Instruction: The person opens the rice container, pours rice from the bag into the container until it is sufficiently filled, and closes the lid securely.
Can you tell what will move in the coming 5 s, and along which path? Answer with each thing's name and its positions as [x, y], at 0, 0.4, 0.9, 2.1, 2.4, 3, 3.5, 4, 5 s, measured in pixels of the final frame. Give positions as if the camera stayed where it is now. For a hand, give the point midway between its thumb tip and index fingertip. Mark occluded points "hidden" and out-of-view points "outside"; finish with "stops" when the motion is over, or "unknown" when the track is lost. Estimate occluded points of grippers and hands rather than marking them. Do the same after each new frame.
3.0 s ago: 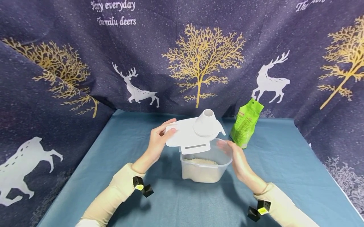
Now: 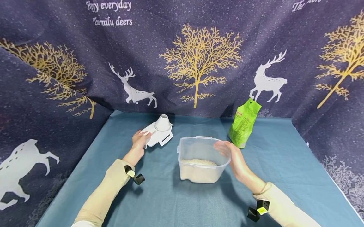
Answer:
left hand: [149, 133] [148, 136] [148, 137] [156, 136] [165, 137] [176, 140] [182, 140] stops
right hand: [220, 143] [220, 143] [220, 143] [220, 142] [219, 142] [220, 142] [220, 142] [225, 144] [243, 143]

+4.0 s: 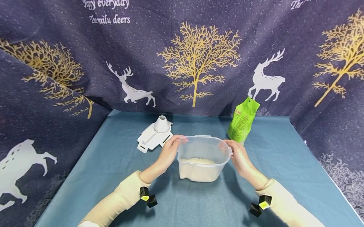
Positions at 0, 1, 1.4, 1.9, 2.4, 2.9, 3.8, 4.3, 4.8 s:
right hand: [224, 142] [241, 141] [243, 141] [242, 140] [241, 139] [240, 139] [237, 136] stops

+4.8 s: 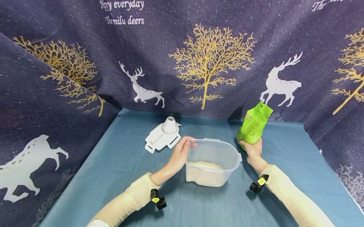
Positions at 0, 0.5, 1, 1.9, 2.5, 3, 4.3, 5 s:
green rice bag: [254, 125] [254, 126] [254, 127] [255, 129] [255, 130] [256, 132] [257, 135] [258, 137]
right hand: [247, 140] [247, 140] [247, 140] [248, 141] [248, 144] [248, 145] [248, 148] [247, 150]

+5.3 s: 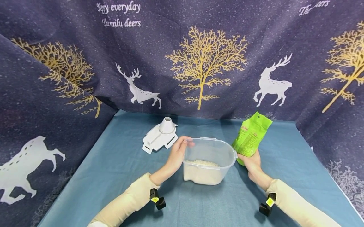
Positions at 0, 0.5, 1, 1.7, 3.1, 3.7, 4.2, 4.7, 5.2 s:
green rice bag: [253, 137] [252, 139] [251, 140] [251, 141] [253, 142] [259, 138] [264, 134] [259, 137] [251, 139]
right hand: [242, 149] [241, 151] [240, 153] [237, 155] [241, 158] [246, 154] [251, 153] [251, 157] [251, 158]

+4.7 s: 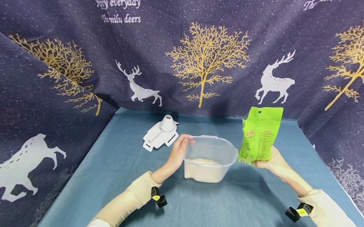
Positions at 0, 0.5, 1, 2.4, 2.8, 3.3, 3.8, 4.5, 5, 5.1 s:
green rice bag: [260, 136] [252, 138] [246, 137] [237, 141] [235, 143] [234, 144] [232, 144] [230, 145] stops

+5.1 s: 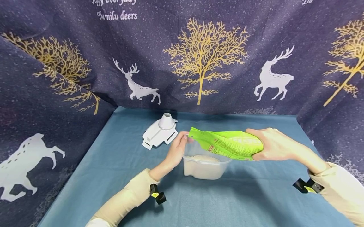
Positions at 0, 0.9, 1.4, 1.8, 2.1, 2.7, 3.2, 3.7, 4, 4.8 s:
right hand: [251, 150] [249, 150] [250, 148] [253, 144] [256, 142] [254, 140] [248, 142] stops

